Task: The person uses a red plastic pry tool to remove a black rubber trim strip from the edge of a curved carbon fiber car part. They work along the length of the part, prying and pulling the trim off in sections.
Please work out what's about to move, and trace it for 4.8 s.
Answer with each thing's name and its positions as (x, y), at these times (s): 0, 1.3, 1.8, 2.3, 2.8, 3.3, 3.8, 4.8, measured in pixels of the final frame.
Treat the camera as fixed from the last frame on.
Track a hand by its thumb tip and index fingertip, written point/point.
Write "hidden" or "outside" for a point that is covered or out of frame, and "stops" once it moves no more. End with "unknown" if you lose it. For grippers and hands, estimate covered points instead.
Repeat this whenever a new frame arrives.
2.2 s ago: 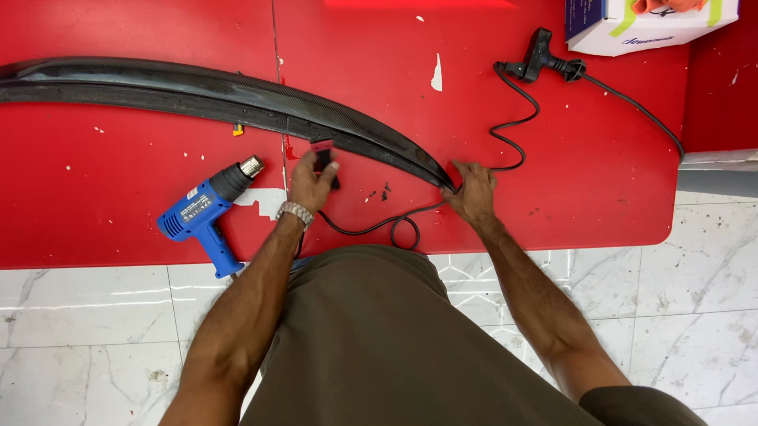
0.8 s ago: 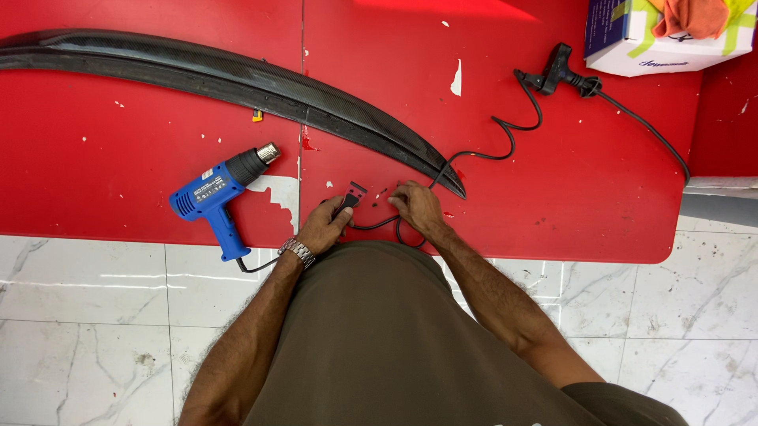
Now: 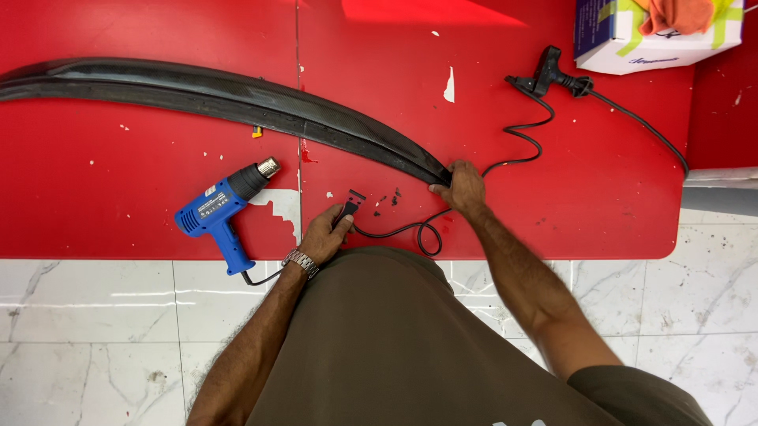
red and black plastic pry tool: (349, 206) (380, 217) (382, 224) (386, 222) (384, 220) stops
curved carbon fiber spoiler: (225, 96) (227, 114) (230, 116) stops
left hand: (347, 216)/(352, 216) (381, 218)/(383, 226) (381, 225)/(386, 230) (384, 224)/(387, 226) (384, 223)/(388, 229) (385, 222)/(387, 228) (384, 220)/(387, 225) (377, 222)/(381, 227)
right hand: (435, 186)/(451, 168) (386, 230)/(412, 181) (385, 236)/(409, 190) (384, 234)/(407, 192) (386, 231)/(408, 194) stops

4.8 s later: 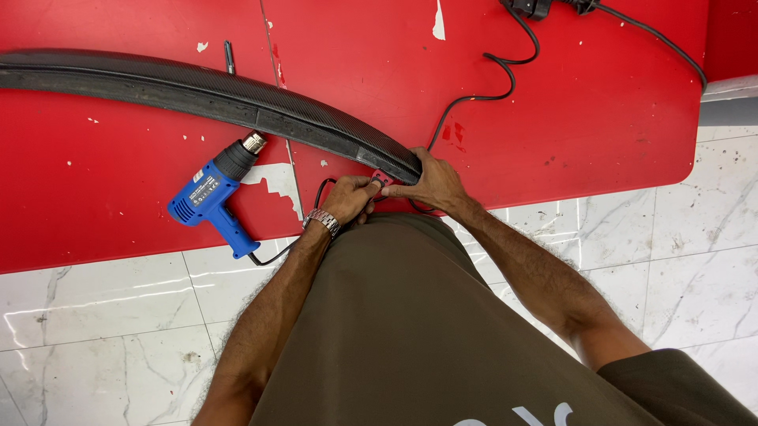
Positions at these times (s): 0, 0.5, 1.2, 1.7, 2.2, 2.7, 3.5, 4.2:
left hand: (376, 186)/(382, 191) (375, 180)/(376, 185) (377, 180)/(376, 182) (383, 185)/(383, 187) (386, 188)/(390, 199) (389, 190)/(389, 202) (390, 191)/(394, 200) (391, 188)/(385, 197)

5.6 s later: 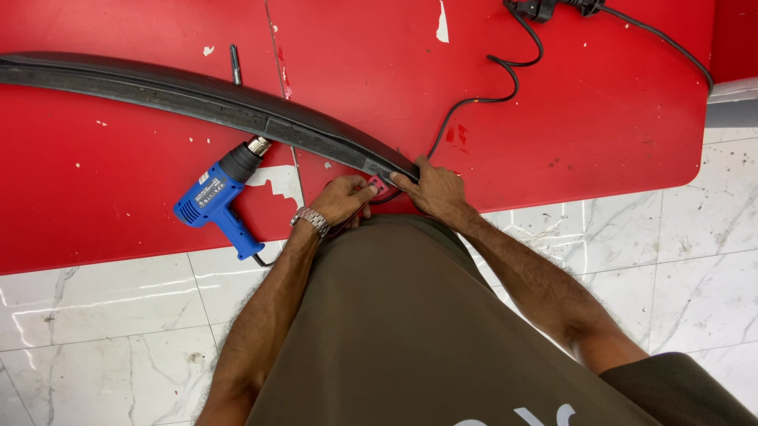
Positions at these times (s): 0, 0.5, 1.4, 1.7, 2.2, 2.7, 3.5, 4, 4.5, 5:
red and black plastic pry tool: (374, 186) (377, 185) (381, 184) (380, 183) (379, 177) (372, 182) (367, 182) (362, 170) (363, 164) (382, 168)
curved carbon fiber spoiler: (211, 98) (211, 98) (211, 97) (211, 96) (210, 95) (212, 94) (211, 94) (211, 92) (210, 91) (205, 83)
left hand: (376, 190)/(373, 195) (378, 190)/(376, 198) (381, 188)/(382, 200) (381, 186)/(383, 197) (380, 179)/(382, 191) (380, 164)/(379, 175) (368, 183)/(370, 187) (378, 176)/(372, 185) (385, 169)/(375, 180) (400, 180)/(390, 189)
right hand: (395, 176)/(417, 164) (394, 173)/(417, 166) (387, 194)/(415, 175) (391, 187)/(417, 175) (388, 183)/(416, 173) (391, 184)/(418, 169) (398, 174)/(416, 167) (398, 173)/(416, 166) (398, 181)/(418, 162) (409, 179)/(406, 167)

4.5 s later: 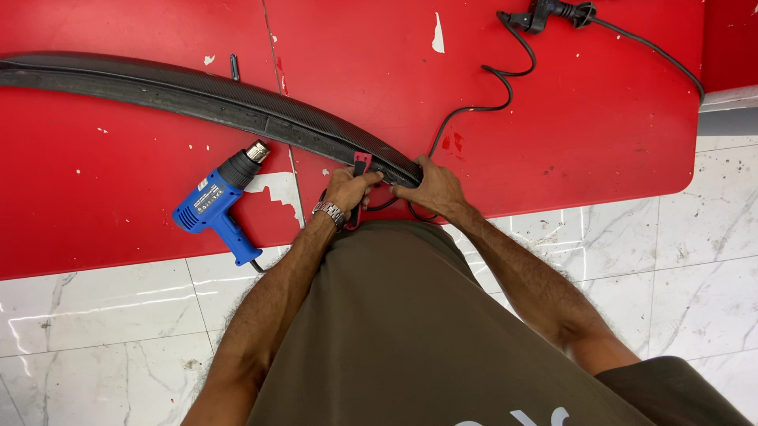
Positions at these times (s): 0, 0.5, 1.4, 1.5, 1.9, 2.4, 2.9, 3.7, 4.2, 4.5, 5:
red and black plastic pry tool: (360, 169) (378, 174) (393, 180) (394, 180) (399, 183) (404, 184) (382, 187) (364, 168) (373, 168) (381, 170) (384, 176)
left hand: (382, 175)/(372, 185) (396, 185)/(387, 194) (392, 184)/(391, 189) (393, 183)/(392, 189) (397, 186)/(393, 194) (405, 187)/(403, 192) (382, 192)/(383, 201) (363, 173)/(361, 179) (372, 170)/(373, 178) (381, 173)/(381, 181) (384, 177)/(384, 190)
right hand: (394, 186)/(414, 168) (405, 184)/(402, 173) (407, 171)/(405, 174) (407, 171)/(405, 173) (409, 176)/(408, 176) (414, 183)/(412, 176) (410, 194)/(416, 136) (407, 192)/(411, 151) (408, 189)/(414, 150) (400, 191)/(418, 152) (387, 184)/(417, 156)

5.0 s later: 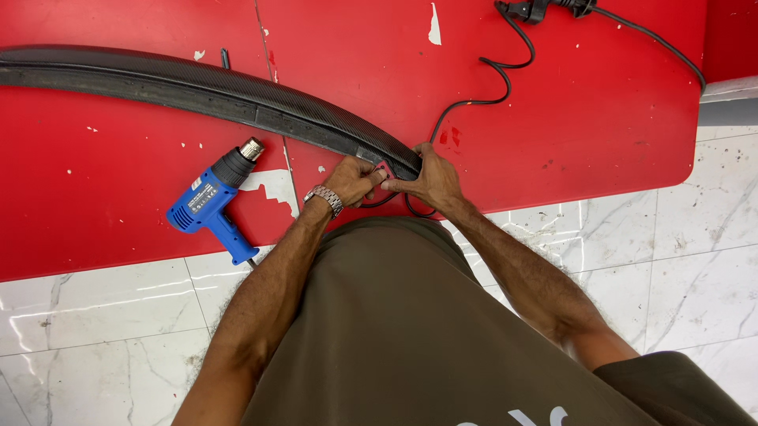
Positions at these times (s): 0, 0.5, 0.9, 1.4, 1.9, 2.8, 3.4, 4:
left hand: (381, 174)/(381, 187) (378, 181)/(377, 196) (387, 182)/(382, 192) (383, 179)/(382, 191) (384, 183)/(381, 195) (375, 185)/(372, 201) (386, 187)/(381, 203) (383, 185)/(384, 199)
right hand: (384, 182)/(414, 152) (381, 190)/(413, 155) (382, 194)/(411, 157) (384, 190)/(412, 157) (386, 194)/(410, 156) (399, 191)/(408, 154) (385, 199)/(409, 156) (386, 195)/(406, 156)

